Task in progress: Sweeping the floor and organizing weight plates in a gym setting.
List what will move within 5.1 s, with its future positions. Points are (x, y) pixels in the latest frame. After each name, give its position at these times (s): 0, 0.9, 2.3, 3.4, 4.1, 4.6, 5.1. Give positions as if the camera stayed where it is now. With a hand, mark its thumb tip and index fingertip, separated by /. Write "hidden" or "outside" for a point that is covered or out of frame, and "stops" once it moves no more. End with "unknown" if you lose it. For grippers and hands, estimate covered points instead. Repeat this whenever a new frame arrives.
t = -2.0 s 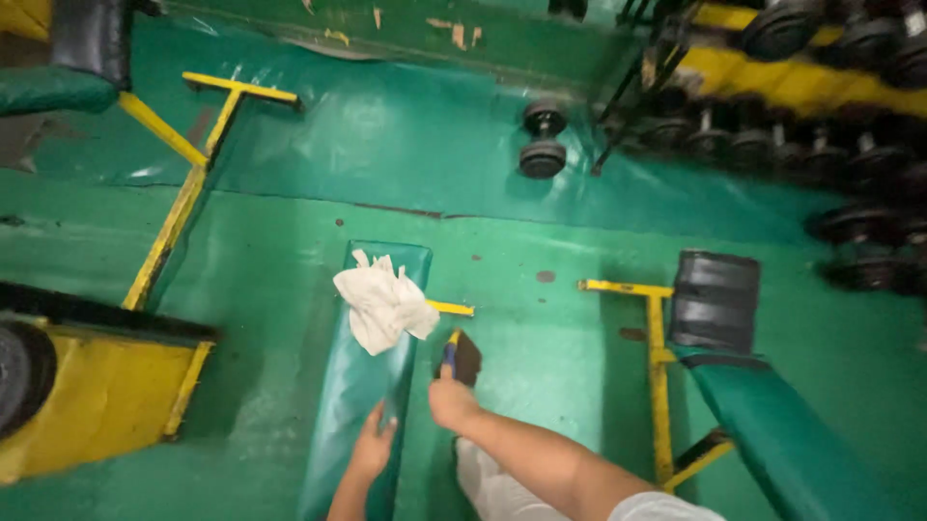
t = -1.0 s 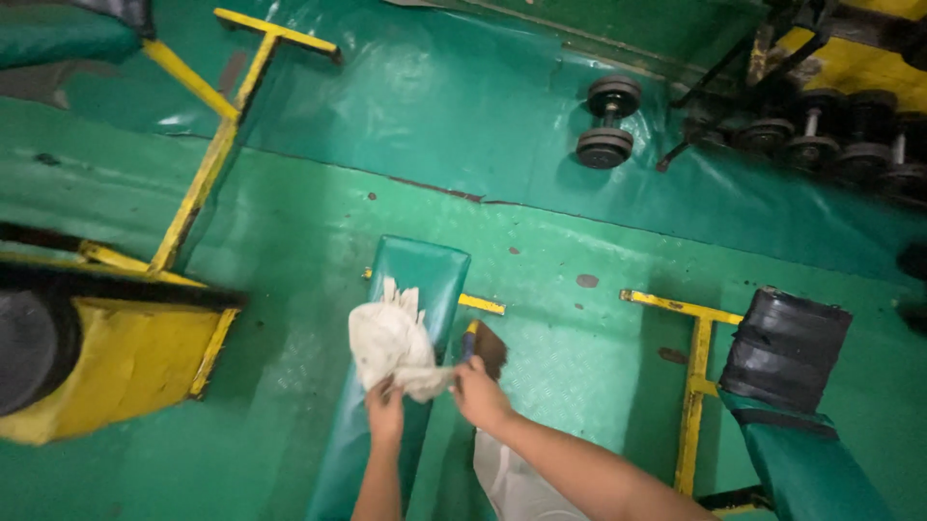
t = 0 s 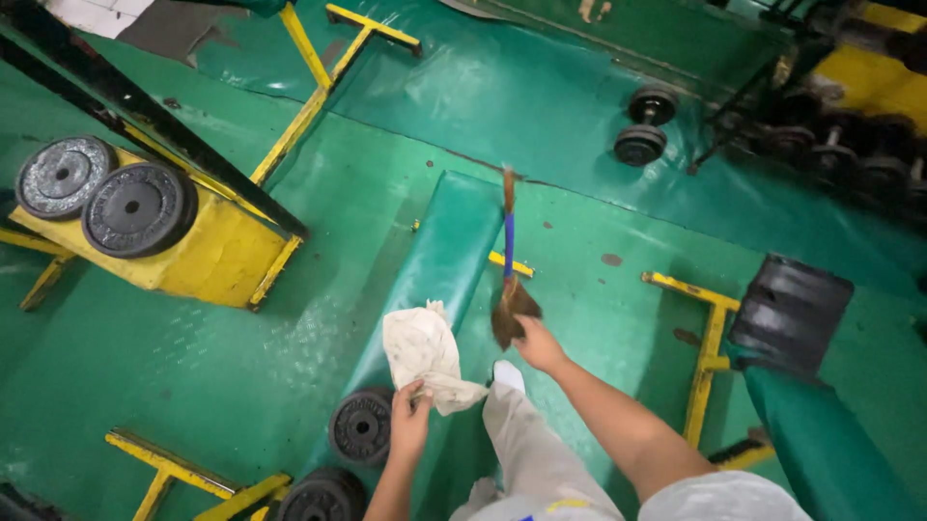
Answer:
off-white cleaning cloth: (426, 357) (577, 352) (516, 111) (444, 152) (447, 160) (492, 229) (546, 371)
blue-handled brown broom: (508, 265) (508, 265) (508, 265) (508, 265) (558, 230) (537, 236) (502, 330)
left hand: (428, 394)/(421, 382) (542, 366)/(545, 362) (522, 153)/(494, 140) (467, 190)/(437, 193) (476, 187)/(446, 188) (516, 244)/(491, 257) (561, 364)/(548, 399)
right hand: (515, 342)/(517, 315) (603, 375)/(603, 365) (541, 160)/(541, 172) (508, 194)/(507, 197) (553, 209)/(540, 218) (560, 205)/(538, 216) (527, 274)/(513, 283)

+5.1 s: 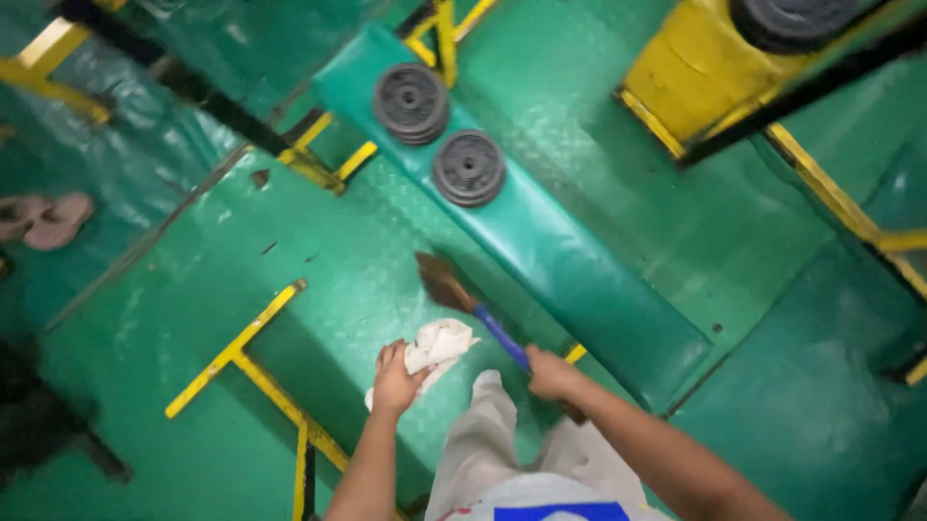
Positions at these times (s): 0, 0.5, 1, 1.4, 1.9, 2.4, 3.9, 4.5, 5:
off-white cleaning cloth: (432, 352) (396, 284) (383, 201) (296, 175) (275, 172) (333, 124) (505, 224) (511, 354) (549, 484)
blue-handled brown broom: (491, 326) (422, 227) (352, 149) (330, 132) (312, 109) (285, 67) hidden hidden hidden
left hand: (433, 368)/(408, 341) (401, 310)/(368, 284) (382, 217)/(354, 189) (298, 196)/(279, 166) (271, 189)/(259, 159) (327, 142)/(327, 101) (504, 221)/(533, 196) (533, 293)/(558, 303) (578, 483)/(584, 471)
right hand: (536, 376)/(533, 358) (471, 275)/(462, 259) (373, 147)/(365, 140) (332, 102)/(331, 97) (316, 100)/(325, 75) (334, 99)/(335, 113) (496, 245)/(547, 234) (506, 365)/(531, 367) (504, 479)/(571, 518)

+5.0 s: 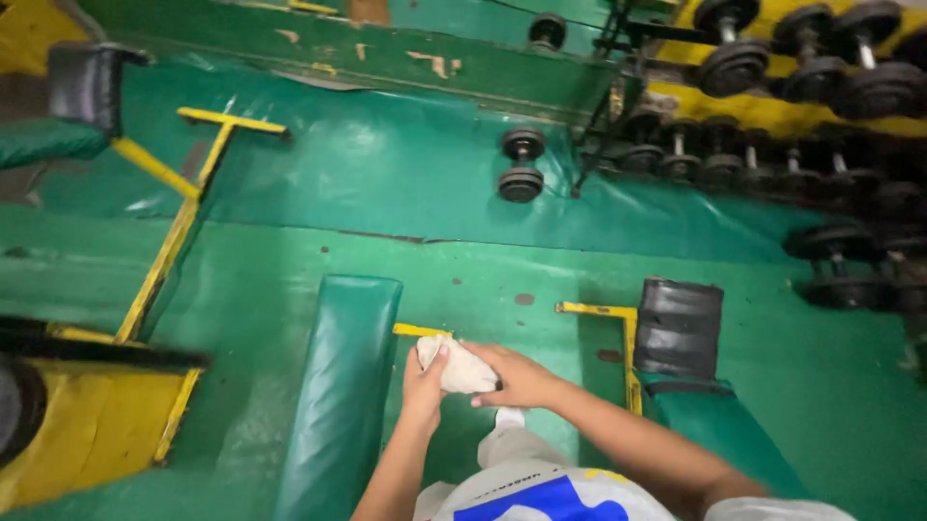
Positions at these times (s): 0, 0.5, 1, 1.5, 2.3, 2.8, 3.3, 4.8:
off-white cleaning cloth: (459, 366) (463, 462) outside outside outside outside outside outside
left hand: (444, 348)/(440, 339) (441, 436)/(444, 414) (507, 511)/(509, 485) outside outside outside outside outside
right hand: (475, 407)/(465, 342) (484, 484)/(485, 440) outside outside outside outside outside outside

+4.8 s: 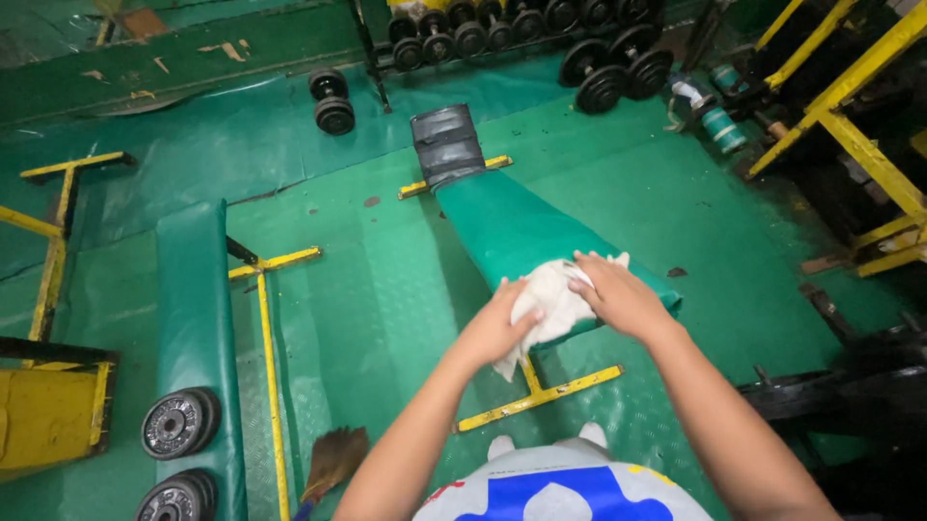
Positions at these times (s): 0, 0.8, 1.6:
off-white cleaning cloth: (552, 301) (600, 291) (577, 256)
left hand: (539, 320)/(526, 282) (615, 307)/(587, 272) (581, 255)/(554, 233)
right hand: (573, 288)/(574, 263) (621, 295)/(605, 257) (589, 262)/(574, 228)

